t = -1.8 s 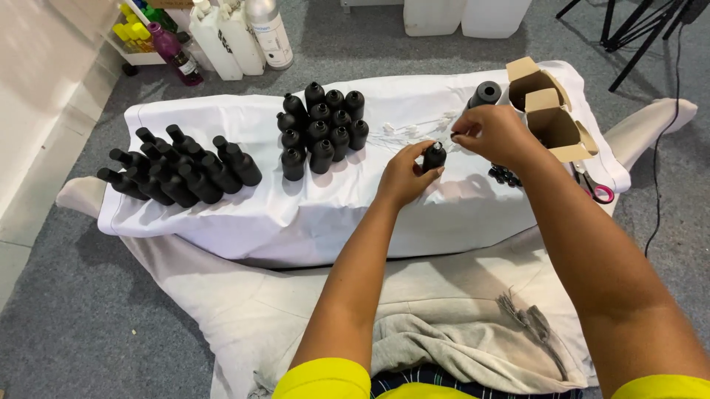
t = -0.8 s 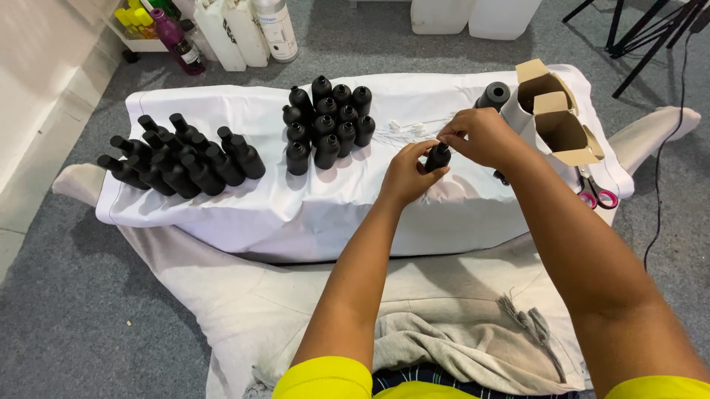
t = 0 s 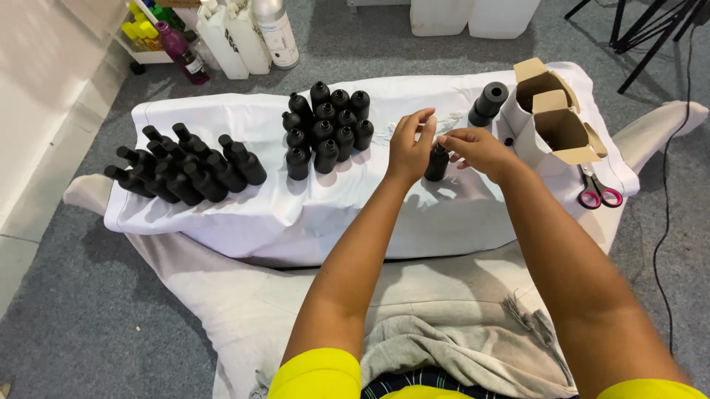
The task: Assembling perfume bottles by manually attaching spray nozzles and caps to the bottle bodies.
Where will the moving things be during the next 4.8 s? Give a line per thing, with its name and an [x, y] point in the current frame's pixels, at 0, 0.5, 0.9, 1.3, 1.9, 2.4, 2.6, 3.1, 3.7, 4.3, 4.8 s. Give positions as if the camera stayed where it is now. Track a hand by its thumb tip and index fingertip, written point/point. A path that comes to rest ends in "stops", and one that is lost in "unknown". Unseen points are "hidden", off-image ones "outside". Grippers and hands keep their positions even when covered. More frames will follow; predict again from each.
matte black perfume bottle: [437, 163] [448, 156] [450, 156] [451, 157] [451, 159] [451, 160] [442, 162] [438, 159] stops
left hand: [433, 120]/[435, 112] [450, 126]/[459, 128] [444, 131]/[458, 131] [447, 131]/[461, 133] [447, 133]/[460, 135] [449, 136]/[460, 136] [446, 134]/[444, 127] [444, 170]/[436, 145] stops
right hand: [442, 141]/[440, 142] [440, 137]/[434, 144] [439, 140]/[432, 145] [442, 140]/[434, 147] [440, 141]/[436, 149] [441, 141]/[437, 150] [442, 138]/[436, 146] [540, 87]/[526, 88] [544, 145]/[547, 143] [542, 146]/[541, 144] [546, 144]/[537, 130]

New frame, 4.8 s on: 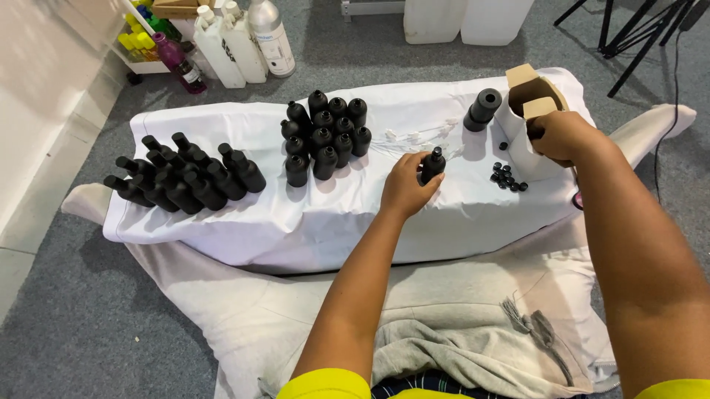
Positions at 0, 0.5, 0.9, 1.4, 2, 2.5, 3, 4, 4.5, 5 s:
matte black perfume bottle: [433, 166] [431, 165] [429, 167] [429, 163] [411, 146] [410, 155] [407, 154] [411, 157] stops
black bottle cap: [536, 131] [507, 112] [441, 149] [439, 143] [438, 133] [433, 150] [433, 147] [431, 157] [433, 156] hidden
left hand: [439, 177]/[429, 155] [438, 175]/[429, 154] [438, 177]/[429, 155] [436, 172]/[429, 148] [396, 131]/[407, 139] [399, 141]/[405, 150] [397, 141]/[405, 146] [400, 142]/[408, 150] stops
right hand: [540, 148]/[531, 135] [494, 122]/[499, 111] [451, 145]/[440, 139] [438, 148]/[432, 137] [438, 142]/[436, 127] [427, 144]/[444, 158] [431, 151]/[439, 152] [428, 149]/[435, 171] [431, 160]/[436, 156] [425, 151]/[437, 169]

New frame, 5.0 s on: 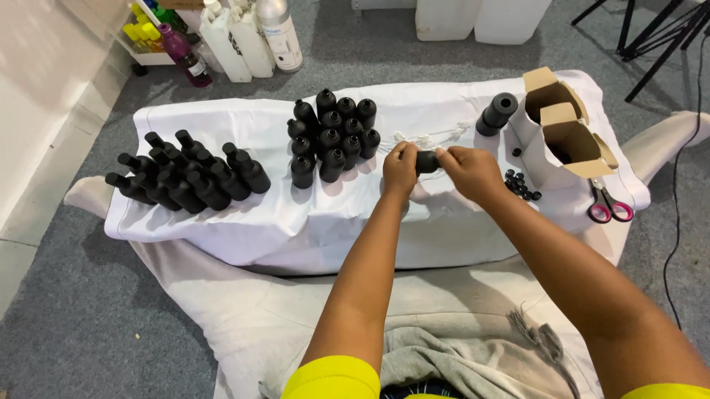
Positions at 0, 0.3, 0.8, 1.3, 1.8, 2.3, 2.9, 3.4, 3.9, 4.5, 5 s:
left hand: [414, 147]/[421, 154] [416, 152]/[424, 157] [415, 141]/[427, 154] [409, 149]/[422, 159] [407, 142]/[426, 158] [405, 144]/[421, 156] [404, 145]/[417, 158] [414, 143]/[430, 165] [420, 145]/[425, 163] [424, 149]/[431, 164] [417, 145]/[426, 159]
right hand: [439, 153]/[450, 172] [430, 151]/[450, 167] [448, 137]/[454, 161] [447, 145]/[453, 173] [429, 150]/[451, 166] [443, 143]/[451, 169] [445, 148]/[454, 175] [438, 156]/[457, 171] [458, 147]/[460, 175] [462, 148]/[465, 177] [453, 147]/[459, 175]

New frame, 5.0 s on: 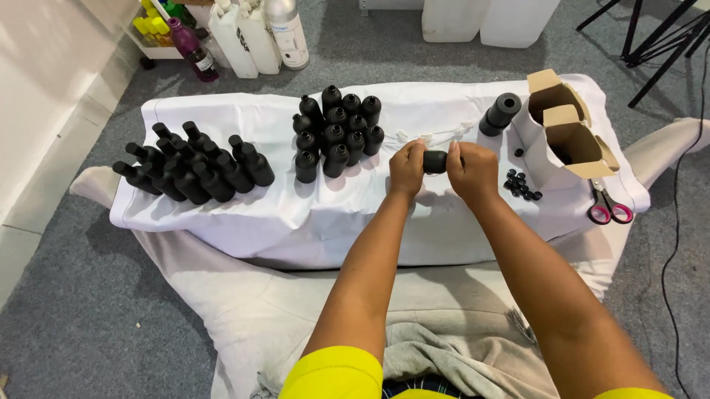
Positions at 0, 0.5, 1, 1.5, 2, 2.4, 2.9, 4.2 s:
matte black perfume bottle: [432, 162] [430, 156] [430, 160] [444, 156] [461, 138] [406, 99] [236, 83] [220, 131]
black bottle cap: hidden hidden hidden hidden [477, 121] [413, 74] [229, 51] hidden
left hand: [419, 139]/[428, 153] [421, 134]/[432, 153] [417, 143]/[426, 152] [450, 143]/[440, 149] [469, 151]/[461, 131] [422, 115]/[413, 54] [254, 92]/[231, 37] [227, 134]/[230, 128]
right hand: [456, 141]/[461, 169] [445, 142]/[458, 163] [457, 141]/[455, 174] [467, 147]/[473, 169] [463, 113]/[485, 131] [425, 92]/[426, 86] [285, 135]/[271, 109] [253, 159]/[241, 137]

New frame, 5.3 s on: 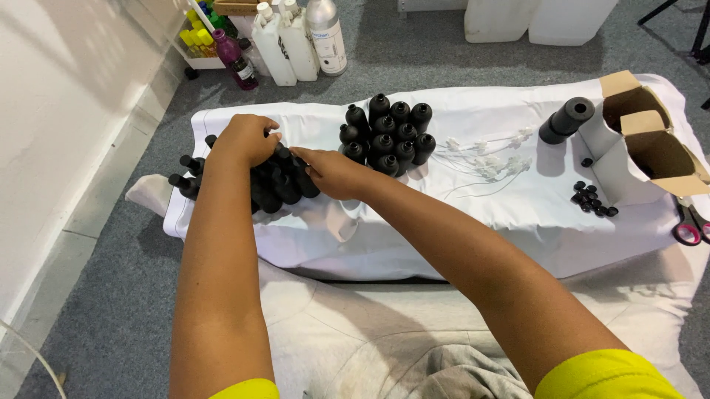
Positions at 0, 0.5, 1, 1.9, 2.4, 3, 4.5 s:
matte black perfume bottle: [268, 142] [275, 146] [282, 150] stops
matte black perfume bottle: [354, 154] [354, 154] [369, 155] [382, 163] [481, 189] [495, 170] [502, 173]
white spray pump with clear dip tube: hidden hidden hidden hidden hidden [526, 143] [575, 97]
left hand: [272, 137]/[274, 129] [295, 113]/[298, 102] [377, 160]/[371, 140] [381, 172]/[373, 148] [474, 199]/[473, 172] [487, 183]/[489, 156] [502, 187]/[487, 162]
right hand: [308, 168]/[293, 149] [325, 143]/[306, 118] [433, 135]/[422, 112] [482, 139]/[473, 127] [500, 166]/[498, 164] [539, 149]/[533, 144] [608, 87]/[608, 77]

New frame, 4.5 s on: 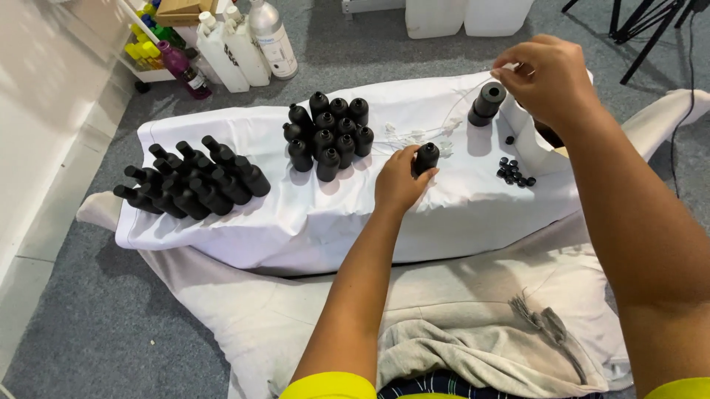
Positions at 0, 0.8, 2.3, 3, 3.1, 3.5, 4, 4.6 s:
white spray pump with clear dip tube: [477, 85] [454, 110] [444, 105] [438, 115] [437, 118] [431, 132] [435, 134] [431, 138]
left hand: [434, 173]/[419, 151] [433, 173]/[421, 149] [434, 155]/[432, 133] [436, 157]/[431, 134] [436, 156]/[430, 136] [434, 159]/[427, 140] stops
right hand: [501, 75]/[500, 65] [449, 118]/[448, 109] [446, 100]/[443, 95] [441, 110]/[434, 107] [438, 113]/[433, 110] [432, 130]/[427, 126] [436, 133]/[435, 127] [432, 139]/[431, 130]

